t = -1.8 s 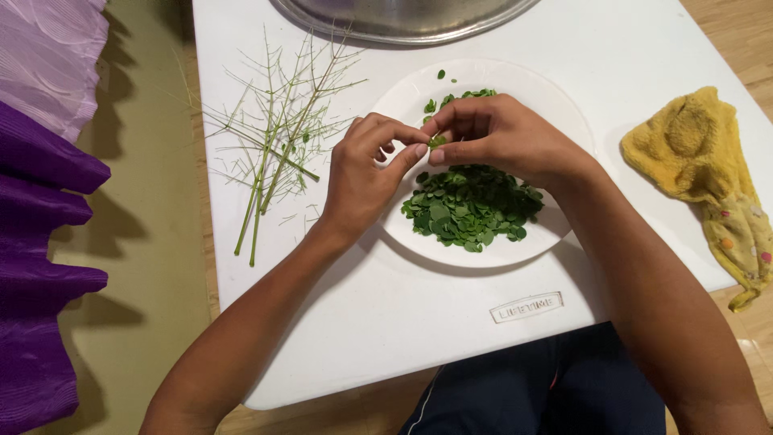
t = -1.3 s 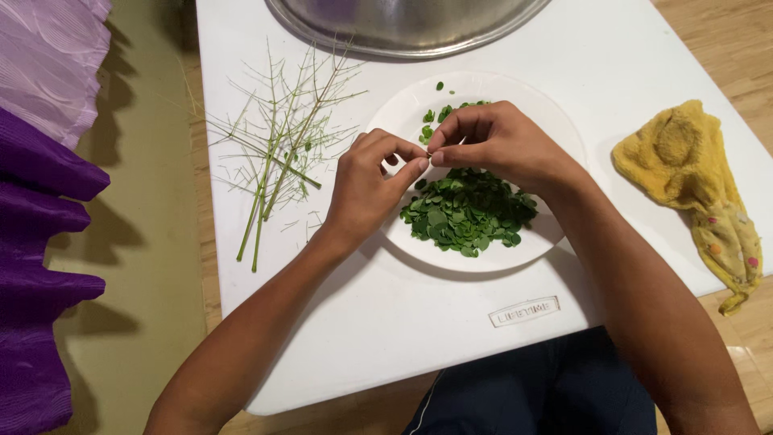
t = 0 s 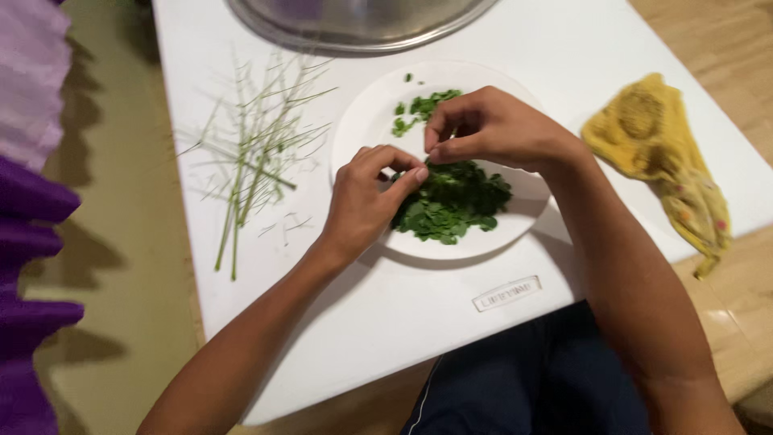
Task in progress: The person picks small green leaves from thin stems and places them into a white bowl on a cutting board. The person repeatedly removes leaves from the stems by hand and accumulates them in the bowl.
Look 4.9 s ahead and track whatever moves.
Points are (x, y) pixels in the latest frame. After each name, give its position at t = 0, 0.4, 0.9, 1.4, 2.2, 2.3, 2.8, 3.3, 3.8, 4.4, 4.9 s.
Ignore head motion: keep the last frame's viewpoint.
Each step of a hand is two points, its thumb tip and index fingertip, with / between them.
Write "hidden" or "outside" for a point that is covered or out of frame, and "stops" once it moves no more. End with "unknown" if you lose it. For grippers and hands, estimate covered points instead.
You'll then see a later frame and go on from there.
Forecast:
small leafy sprig: hidden hidden hidden hidden hidden hidden hidden hidden (441, 100) (452, 78) (455, 85)
left hand: (425, 174)/(419, 167) (431, 182)/(424, 177) (432, 173)/(422, 168) (418, 165)/(410, 168) (383, 149)/(377, 151) (355, 133)/(348, 132) (336, 137)/(332, 113) (364, 161)/(364, 144) (363, 164)/(361, 142) stops
right hand: (435, 158)/(432, 152) (447, 164)/(447, 159) (439, 161)/(436, 156) (439, 161)/(439, 153) (459, 158)/(452, 152) (461, 166)/(451, 160) (480, 122)/(472, 110) (464, 103)/(462, 96) (446, 103)/(447, 99) (467, 77)/(469, 77) (475, 83)/(473, 76)

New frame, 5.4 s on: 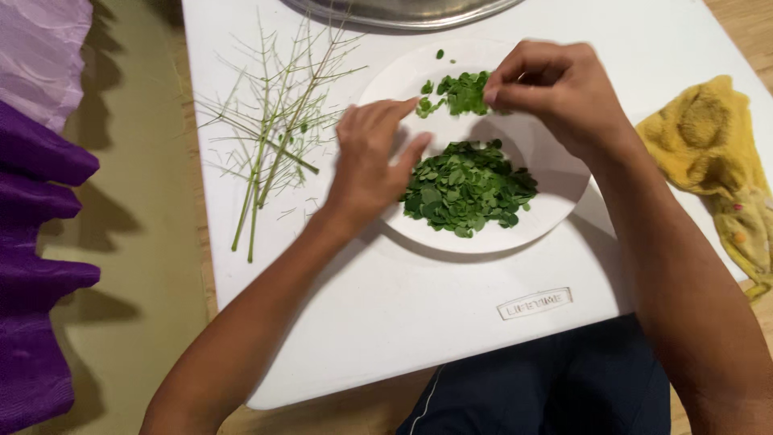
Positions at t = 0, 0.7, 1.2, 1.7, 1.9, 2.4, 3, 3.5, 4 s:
white plate: (475, 145) (475, 145) (475, 145) (475, 145) (475, 145) (475, 145) (475, 145) (469, 123) (473, 111)
small leafy sprig: (482, 97) (479, 142) (499, 126) (496, 148) hidden hidden hidden hidden hidden
small leafy sprig: hidden hidden hidden hidden hidden (511, 78) (509, 84) (531, 65) (518, 60)
left hand: (428, 146)/(417, 108) (459, 155)/(455, 150) (468, 160)/(460, 145) (450, 156)/(445, 151) (370, 109)/(371, 99) (334, 123)/(378, 103) (392, 157)/(428, 140) (385, 145)/(412, 116) (397, 121)/(407, 101)
right hand: (493, 99)/(493, 93) (496, 139)/(496, 131) (519, 121)/(513, 116) (501, 149)/(497, 145) (510, 129)/(501, 125) (530, 72)/(527, 61) (519, 78)/(525, 71) (545, 56)/(549, 53) (532, 53)/(536, 50)

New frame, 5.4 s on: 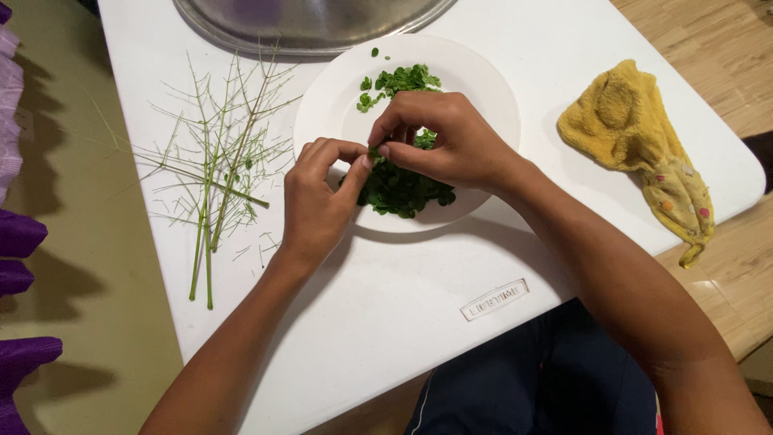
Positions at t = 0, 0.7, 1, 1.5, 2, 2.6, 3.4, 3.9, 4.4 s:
small leafy sprig: (376, 155) (371, 158) (375, 155) (388, 144) hidden hidden hidden hidden hidden
left hand: (370, 159)/(366, 158) (372, 166)/(364, 164) (372, 168)/(365, 167) (366, 167)/(360, 168) (367, 168)/(364, 171) (368, 173)/(368, 170) (355, 190)/(344, 174) (376, 193)/(367, 161) (337, 191)/(373, 164)
right hand: (383, 152)/(377, 139) (380, 162)/(377, 151) (387, 158)/(385, 151) (402, 149)/(403, 141) (404, 147)/(403, 139) (415, 141)/(416, 134) (429, 118)/(426, 100) (420, 178)/(388, 150) (434, 149)/(393, 146)

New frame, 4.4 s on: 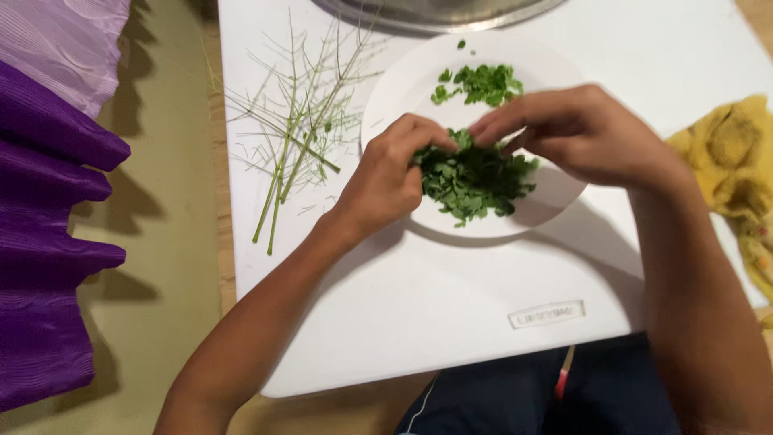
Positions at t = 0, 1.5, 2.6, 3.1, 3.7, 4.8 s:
small leafy sprig: hidden (461, 83) (498, 98) (503, 99) (500, 110) (520, 110)
left hand: (407, 166)/(453, 146) (406, 150)/(412, 116) (501, 108)/(494, 90) (495, 101)/(487, 100) (494, 106)/(492, 110) (521, 116)/(511, 106)
right hand: (523, 144)/(483, 132) (470, 94)/(468, 83) (510, 100)/(507, 85) (517, 103)/(510, 83) (512, 107)/(504, 99) (527, 105)/(506, 66)

